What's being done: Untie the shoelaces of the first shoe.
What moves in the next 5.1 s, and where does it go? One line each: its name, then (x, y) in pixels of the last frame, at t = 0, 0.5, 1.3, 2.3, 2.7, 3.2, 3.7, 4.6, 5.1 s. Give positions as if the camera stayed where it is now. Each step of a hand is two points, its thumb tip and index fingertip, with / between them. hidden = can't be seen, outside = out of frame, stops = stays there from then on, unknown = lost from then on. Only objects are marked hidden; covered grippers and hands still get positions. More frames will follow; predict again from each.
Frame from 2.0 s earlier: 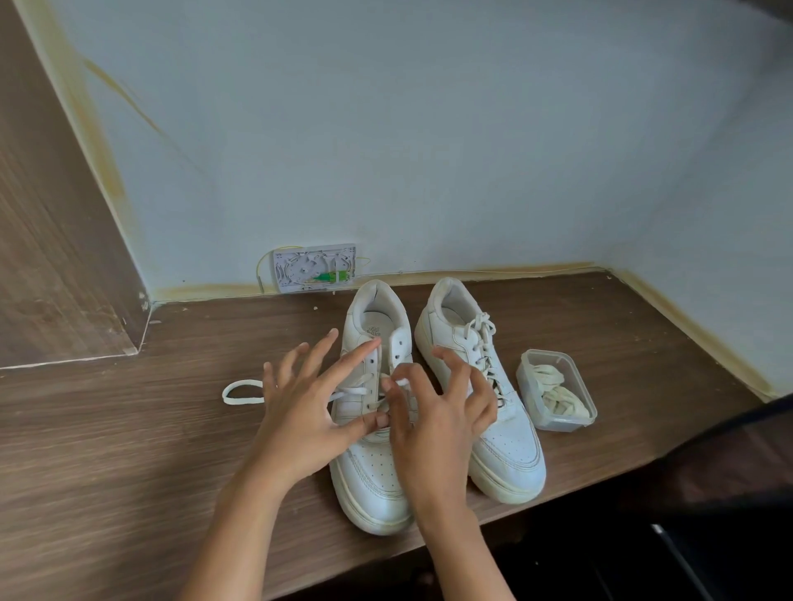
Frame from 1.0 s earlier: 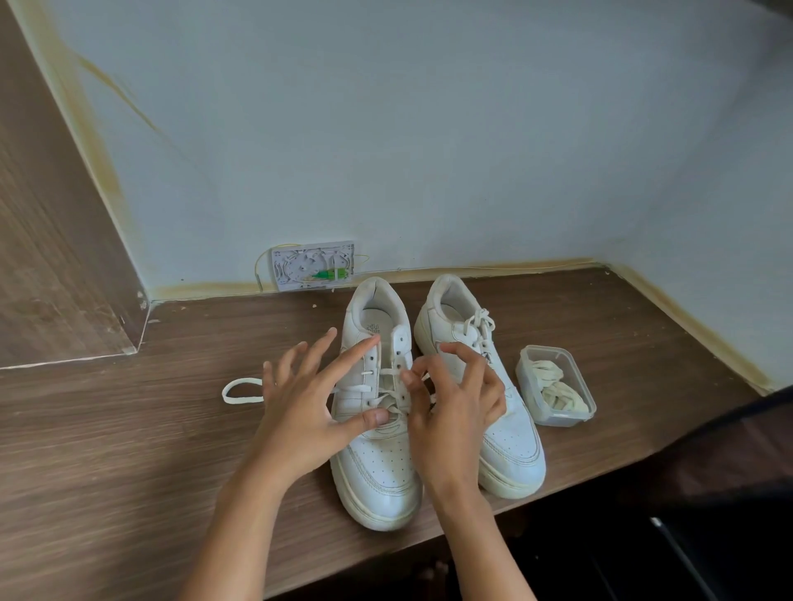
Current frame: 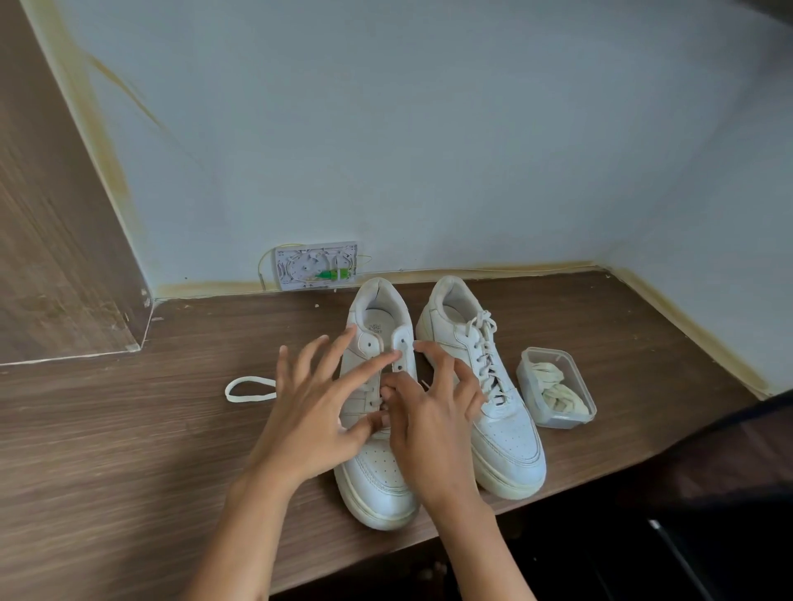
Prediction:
white shoelace: (375, 400) (388, 397) (399, 395) (384, 396) (410, 393) (381, 396) (417, 394) (403, 410) (398, 406)
left hand: (383, 416)/(393, 344) (397, 413)/(381, 349) (395, 417)/(385, 347) (389, 418)/(389, 348) (392, 419)/(386, 349) (389, 417)/(388, 349) (391, 419)/(385, 350) (398, 391)/(399, 396) (373, 385)/(371, 385)
right hand: (391, 399)/(385, 391) (421, 380)/(408, 365) (440, 370)/(431, 350) (388, 392)/(380, 384) (478, 368)/(471, 364) (388, 397)/(378, 387) (500, 363)/(494, 357) (350, 440)/(439, 389) (344, 438)/(449, 386)

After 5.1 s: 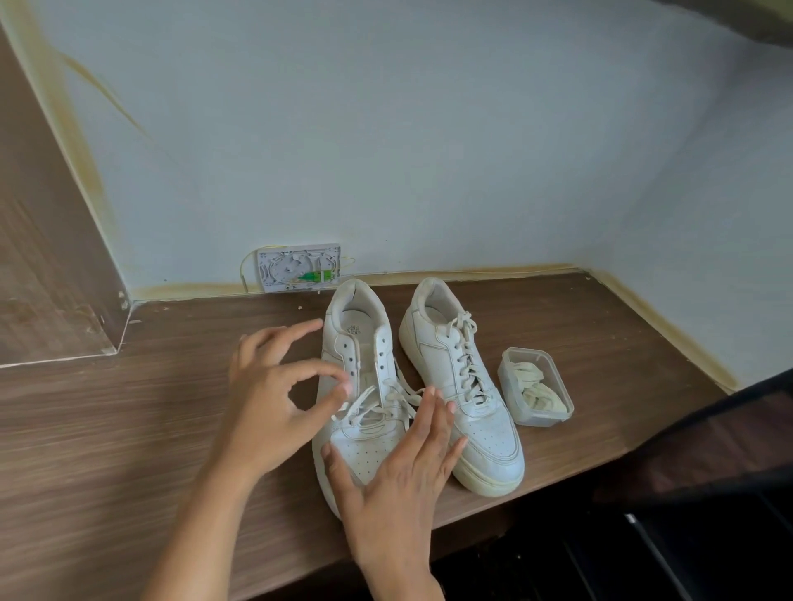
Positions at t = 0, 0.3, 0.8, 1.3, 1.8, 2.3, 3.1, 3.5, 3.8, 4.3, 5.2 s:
white shoelace: (378, 406) (382, 406) (360, 400) (376, 406) (345, 393) (372, 402) (362, 396) (365, 400) (353, 401) (368, 404) (368, 404)
left hand: (353, 386)/(352, 386) (374, 396)/(374, 391) (301, 379)/(302, 395) (374, 395)/(369, 389) (273, 340)/(286, 337) (370, 382)/(368, 365) (331, 346)/(329, 330) (341, 367)/(345, 364) (310, 353)/(305, 342) (375, 397)/(374, 403) (375, 393)/(373, 400)

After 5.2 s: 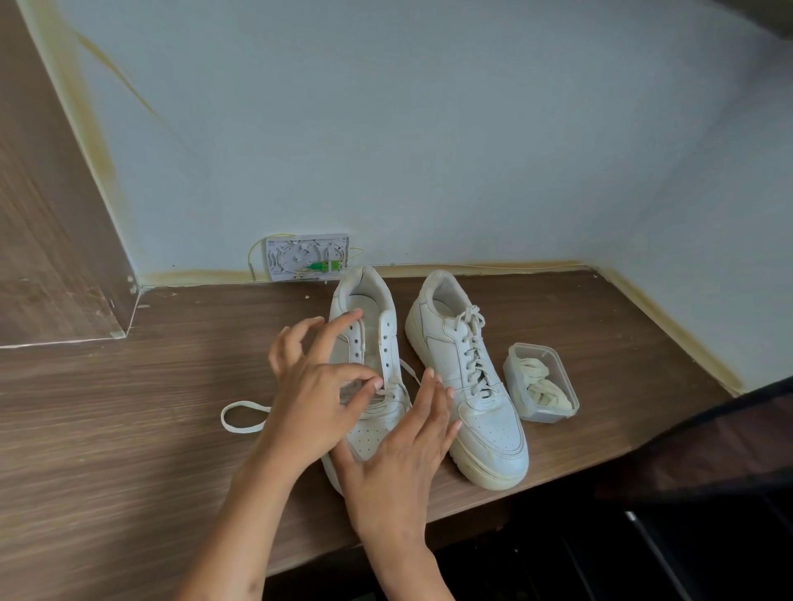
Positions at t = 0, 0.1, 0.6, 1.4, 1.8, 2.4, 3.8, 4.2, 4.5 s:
white shoelace: (375, 394) (375, 392) (356, 387) (321, 385) (370, 392) (355, 385) (354, 391) (363, 379) (358, 387)
left hand: (382, 383)/(380, 391) (377, 382)/(374, 384) (353, 364)/(358, 357) (270, 340)/(268, 334) (374, 385)/(375, 384) (352, 351)/(352, 339) (365, 416)/(370, 354) stops
right hand: (324, 419)/(430, 371) (326, 416)/(431, 371) (326, 415)/(432, 369) (329, 416)/(434, 366) (323, 414)/(428, 368) (325, 413)/(432, 368) (375, 390)/(363, 382) (412, 366)/(410, 349) (376, 388)/(367, 374)

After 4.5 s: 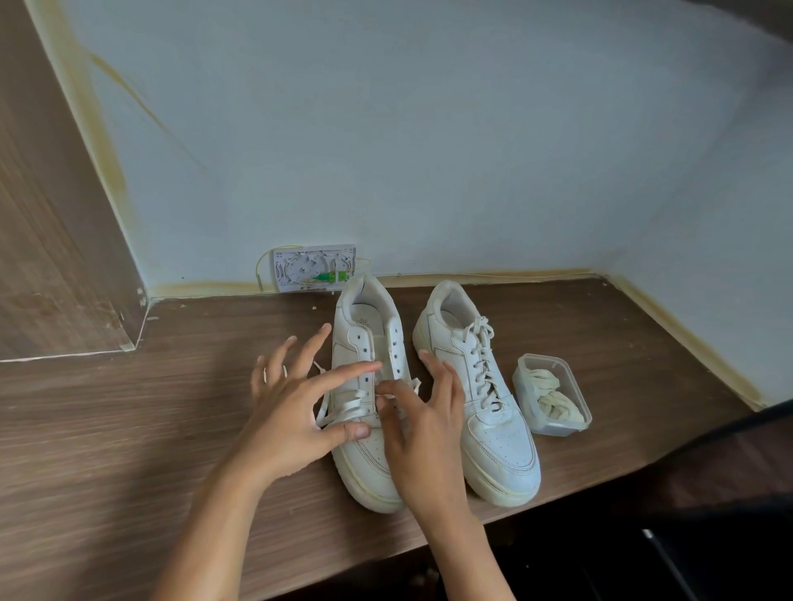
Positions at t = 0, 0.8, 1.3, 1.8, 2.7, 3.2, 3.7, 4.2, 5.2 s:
white shoelace: (365, 400) (354, 400) (412, 392) (376, 401) (370, 408) (423, 421) (416, 410) (423, 407) (410, 418)
left hand: (372, 432)/(378, 362) (381, 444)/(380, 363) (379, 444)/(378, 362) (379, 444)/(379, 363) (380, 443)/(380, 364) (378, 443)/(378, 362) (390, 446)/(379, 370) (396, 440)/(381, 370) (401, 450)/(378, 372)
right hand: (384, 402)/(375, 387) (403, 388)/(399, 370) (488, 368)/(481, 369) (390, 395)/(382, 392) (380, 401)/(374, 396) (495, 387)/(508, 365) (418, 398)/(419, 402) (425, 387)/(441, 371) (409, 403)/(410, 413)

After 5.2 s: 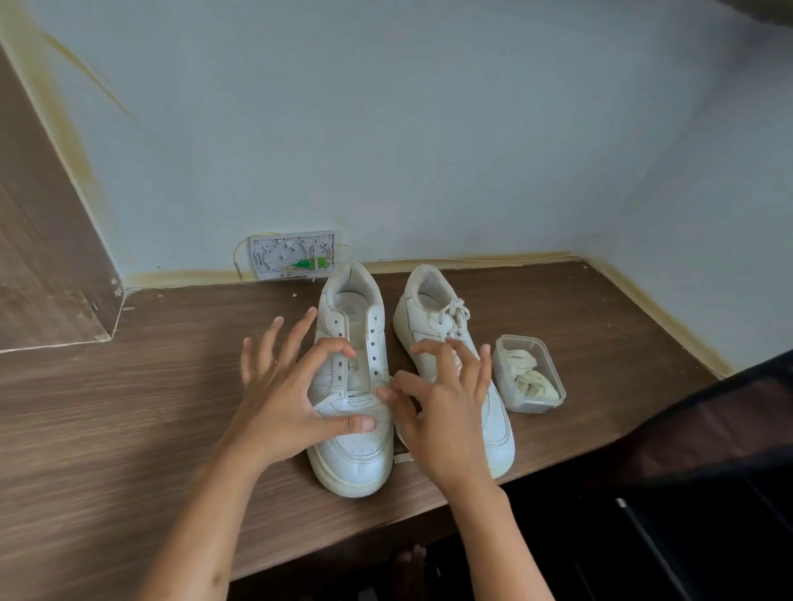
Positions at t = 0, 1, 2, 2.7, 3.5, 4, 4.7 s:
white sneaker: (351, 382) (352, 380) (333, 371) (312, 361) stops
white shoelace: (387, 399) (412, 427) (416, 447) (420, 446) (434, 445) (502, 498) outside
left hand: (376, 429)/(354, 354) (373, 429)/(353, 354) (346, 414)/(325, 342) (406, 438)/(409, 429) (427, 354)/(429, 359) (569, 256)/(538, 215) (660, 165)/(627, 315)
right hand: (384, 384)/(387, 393) (468, 362)/(467, 361) (457, 368)/(464, 391) (441, 385)/(444, 380) (448, 370)/(439, 356) (525, 324)/(496, 298) outside

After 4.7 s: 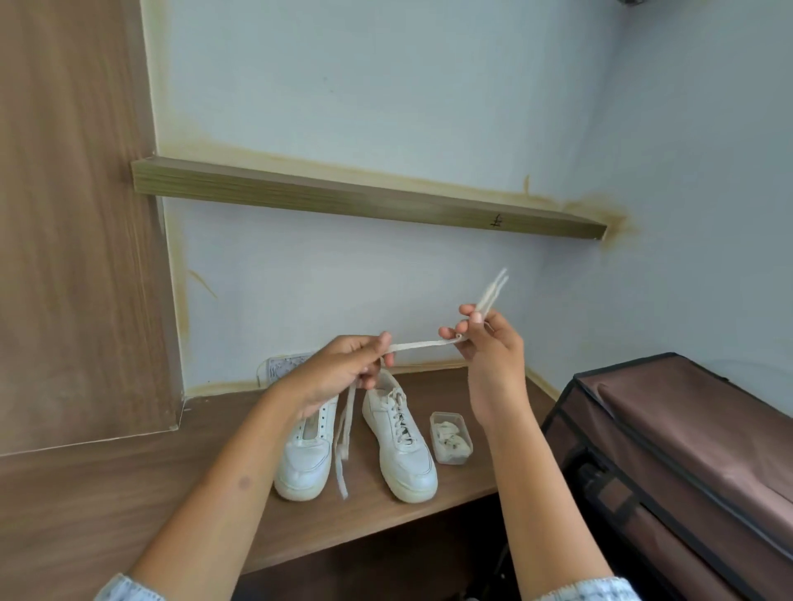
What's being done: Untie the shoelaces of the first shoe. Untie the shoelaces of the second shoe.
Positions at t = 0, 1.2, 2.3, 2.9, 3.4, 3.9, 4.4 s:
white shoelace: (415, 346) (372, 378) (323, 450) (249, 425) (228, 460) stops
left hand: (390, 334)/(391, 366) (367, 322)/(376, 340) (330, 396)/(350, 424) (241, 406)/(239, 427) (287, 413)/(262, 401) (336, 435)/(302, 392) (380, 429)/(379, 397)
right hand: (474, 314)/(458, 313) (369, 375)/(353, 385) (333, 410)/(326, 419) (366, 444)/(360, 438) (390, 442)/(389, 429) (384, 445)/(414, 425) (379, 445)/(409, 426)

